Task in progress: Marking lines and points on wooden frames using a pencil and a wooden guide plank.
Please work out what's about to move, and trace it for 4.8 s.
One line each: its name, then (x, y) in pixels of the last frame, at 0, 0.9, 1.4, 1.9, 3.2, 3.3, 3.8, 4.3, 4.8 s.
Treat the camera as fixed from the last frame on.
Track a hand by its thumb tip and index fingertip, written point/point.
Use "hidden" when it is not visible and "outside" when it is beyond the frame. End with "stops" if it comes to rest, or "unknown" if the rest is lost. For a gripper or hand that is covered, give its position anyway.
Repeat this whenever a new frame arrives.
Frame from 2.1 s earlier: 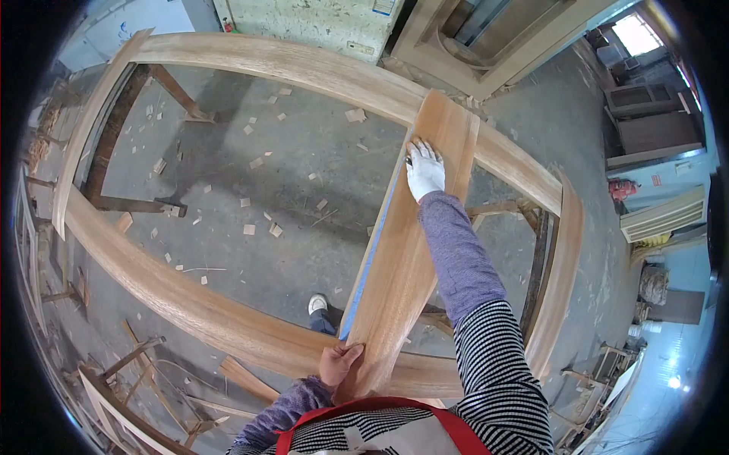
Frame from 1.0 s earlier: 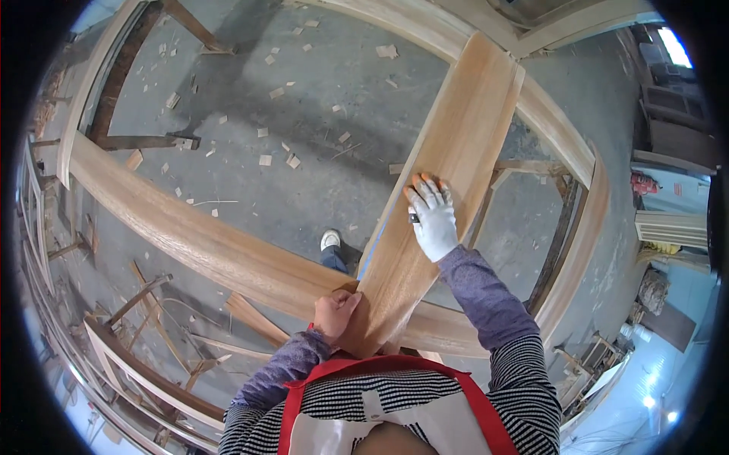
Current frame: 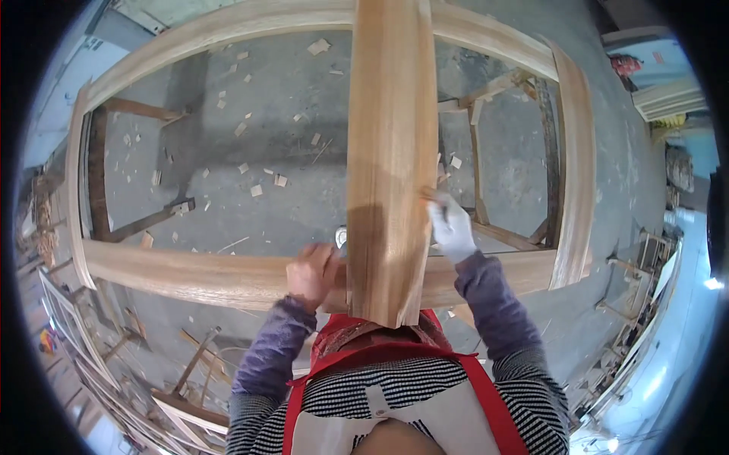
utility knife: (413, 236) (477, 317) (453, 324) (444, 321) (155, 247) (129, 237) (91, 230) (92, 233) (95, 239)
left hand: (339, 255)/(332, 250) (419, 72)/(420, 47) (410, 146)/(419, 117) (436, 336)/(434, 311) (136, 257)/(125, 245) (125, 254)/(115, 245) unknown
right hand: (423, 212)/(418, 203) (473, 311)/(465, 303) (452, 325)/(442, 321) (449, 329)/(439, 329) (160, 255)/(162, 249) (132, 243)/(134, 238) (93, 233)/(96, 228) (93, 236)/(95, 230) (95, 242)/(97, 236)

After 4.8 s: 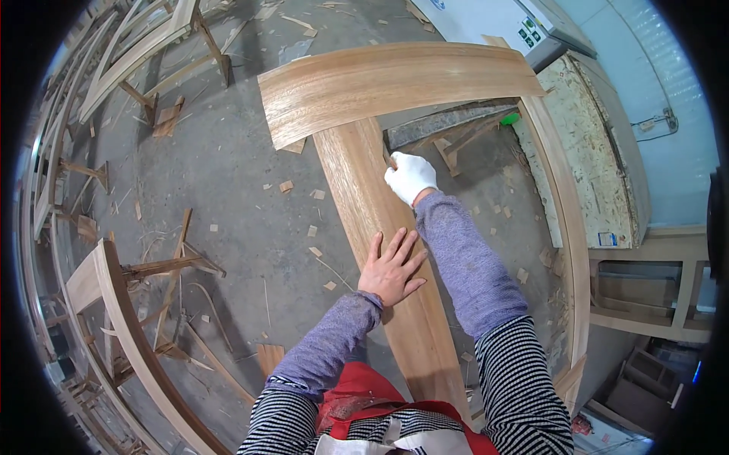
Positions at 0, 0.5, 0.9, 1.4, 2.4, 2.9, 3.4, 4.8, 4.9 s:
utility knife: (390, 162) (416, 236) (440, 315) (458, 391) outside outside outside outside outside
left hand: (425, 280)/(424, 253) (433, 329)/(437, 301) (442, 390)/(452, 367) (438, 438)/(455, 421) (438, 446)/(458, 434) outside stops
right hand: (390, 168)/(395, 166) (414, 239)/(419, 237) (439, 321)/(442, 317) (458, 398)/(461, 395) outside outside outside outside outside

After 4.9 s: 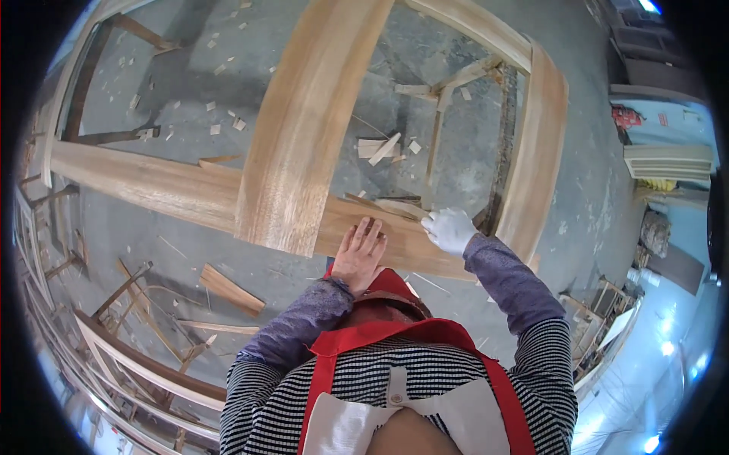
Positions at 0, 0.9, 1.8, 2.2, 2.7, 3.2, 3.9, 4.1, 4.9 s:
utility knife: (425, 221) (498, 306) (565, 274) (590, 206) (603, 138) (574, 85) outside (493, 46) (475, 35)
left hand: (382, 268)/(384, 237) (437, 273)/(433, 249) (501, 255)/(496, 237) (523, 209)/(514, 205) (558, 154)/(554, 155) (507, 48)/(497, 57) (509, 44)/(506, 61) (513, 43)/(507, 60) (483, 31)/(496, 51)
right hand: (430, 232)/(432, 228) (499, 314)/(502, 309) (566, 278)/(563, 279) (579, 251)/(576, 256) (602, 136)/(602, 138) (570, 47)/(572, 50) outside (492, 34)/(485, 41) (479, 33)/(474, 37)

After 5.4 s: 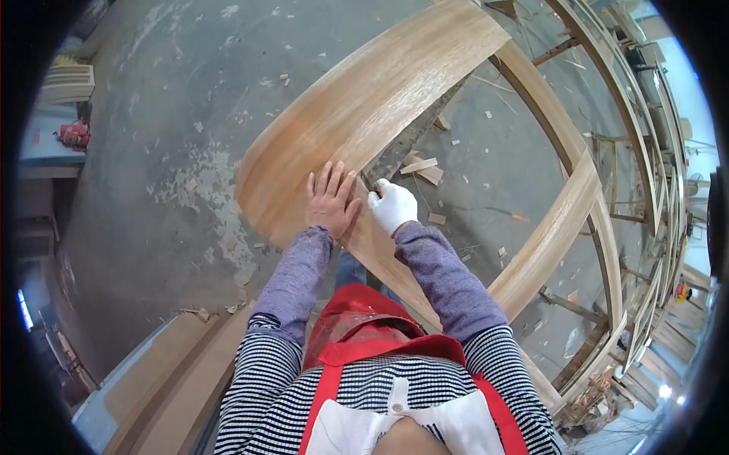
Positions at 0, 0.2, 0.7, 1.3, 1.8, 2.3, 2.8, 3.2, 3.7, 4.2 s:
utility knife: (369, 185) (366, 187) (418, 242) (472, 301) (489, 375) (516, 349) (498, 328) (505, 334) (523, 356) (541, 377)
right hand: (370, 194)/(376, 193) (369, 195)/(374, 193) (422, 248)/(423, 245) (472, 306)/(475, 302) (483, 382)/(484, 378) (515, 354)/(516, 352) (502, 337)/(500, 336) (506, 344)/(505, 342) (523, 363)/(522, 361) (541, 382)/(541, 382)

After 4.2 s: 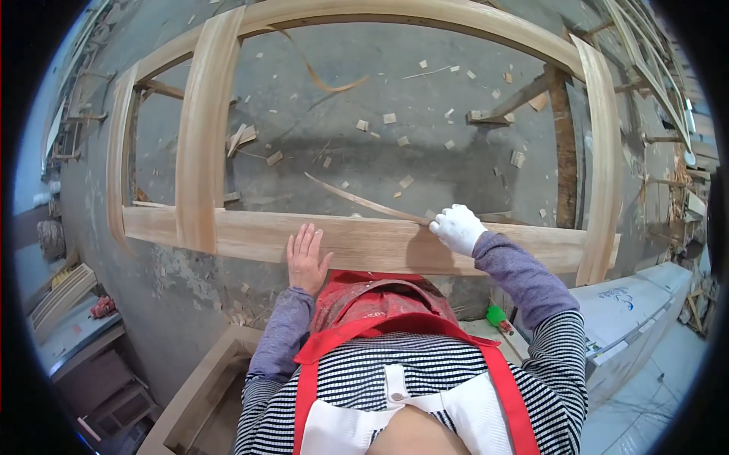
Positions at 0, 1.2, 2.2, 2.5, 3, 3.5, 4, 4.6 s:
utility knife: (432, 223) (508, 229) (553, 275) (555, 314) (588, 322) hidden hidden hidden
left hand: (330, 255)/(319, 232) (452, 259)/(449, 237) (500, 278)/(518, 264) (520, 274)/(540, 264) (577, 270)/(583, 250) (578, 267)/(581, 248) (581, 271)/(582, 254) (611, 224)/(607, 218)
right hand: (442, 233)/(442, 232) (516, 238)/(516, 236) (554, 288)/(556, 282) (552, 322)/(549, 321) (589, 322)/(587, 320) (598, 287)/(596, 286) (612, 280)/(611, 280) (629, 199)/(628, 197)

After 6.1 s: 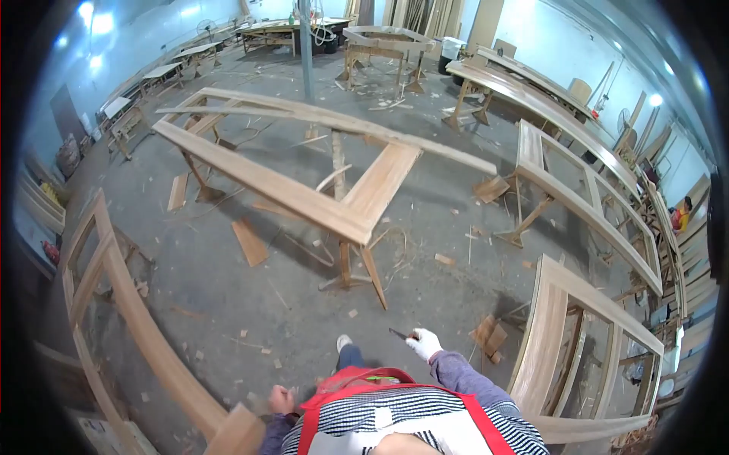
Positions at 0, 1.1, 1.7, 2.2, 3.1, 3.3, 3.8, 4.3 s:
utility knife: (402, 336) (443, 155) (452, 153) (433, 160) (306, 353) (268, 295) (203, 218) (142, 226)
long wooden guide plank: (342, 123) (311, 118) (311, 117) (315, 140) (231, 263) (226, 260) (210, 230) (169, 233)
left hand: (287, 388)/(280, 388) (371, 332)/(368, 341) (387, 332)/(383, 339) (387, 280)/(386, 279) (335, 404)/(334, 400) (327, 412)/(334, 408) (296, 413)/(298, 414) (279, 434)/(268, 442)
right hand: (407, 340)/(410, 336) (446, 157)/(448, 156) (457, 154)/(455, 153) (447, 161)/(440, 163) (308, 353)/(309, 352) (273, 296)/(275, 296) (198, 216)/(199, 217) (141, 227)/(140, 225)

